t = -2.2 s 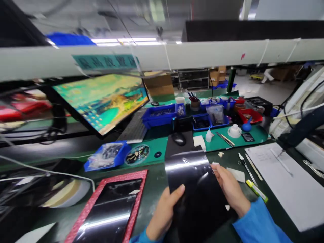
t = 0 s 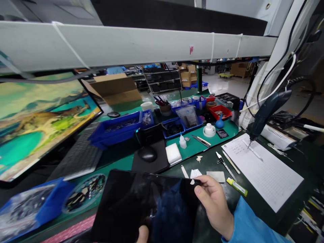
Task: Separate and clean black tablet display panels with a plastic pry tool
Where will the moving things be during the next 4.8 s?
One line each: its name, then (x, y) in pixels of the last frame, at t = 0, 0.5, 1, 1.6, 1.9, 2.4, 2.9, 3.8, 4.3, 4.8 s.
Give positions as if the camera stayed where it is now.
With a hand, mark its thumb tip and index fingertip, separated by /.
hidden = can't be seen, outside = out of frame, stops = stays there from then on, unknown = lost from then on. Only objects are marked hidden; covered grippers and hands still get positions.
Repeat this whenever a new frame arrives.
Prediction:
black tablet display panel: (147, 213) outside outside outside outside outside outside outside outside outside
right hand: (192, 185)/(190, 182) (187, 205)/(187, 203) outside outside outside outside outside outside outside outside

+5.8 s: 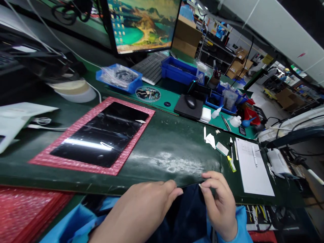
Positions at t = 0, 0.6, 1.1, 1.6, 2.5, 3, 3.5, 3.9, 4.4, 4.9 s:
black tablet display panel: (171, 215) (170, 214) (172, 219) (172, 219) (152, 211) (151, 213) (151, 214) (151, 215) (165, 225) (165, 231)
left hand: (170, 191)/(167, 204) (172, 189)/(167, 203) (176, 189)/(162, 209) (176, 190)/(162, 211) (174, 209)/(177, 208) (175, 214)/(176, 212) (173, 215)/(174, 212) (176, 214)/(174, 215) (177, 210)/(170, 222) (175, 202)/(166, 217)
right hand: (205, 185)/(200, 188) (207, 193)/(194, 191) (202, 185)/(198, 188) (202, 187)/(198, 189) (198, 199)/(196, 201) (199, 209)/(197, 207) (197, 208)/(197, 208) (198, 206)/(197, 207) (199, 205)/(197, 207) (196, 198)/(194, 199)

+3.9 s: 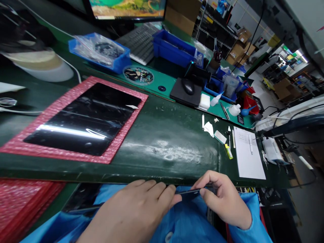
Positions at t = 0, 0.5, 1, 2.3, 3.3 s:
black tablet display panel: (149, 201) (165, 209) (164, 215) (168, 214) (161, 211)
left hand: (176, 199)/(173, 199) (177, 196)/(169, 206) (174, 187)/(165, 201) (174, 181)/(161, 202) (173, 177)/(159, 196)
right hand: (197, 191)/(196, 192) (198, 190)/(196, 192) (195, 184)/(193, 185) (195, 181)/(189, 182) (197, 177)/(190, 177)

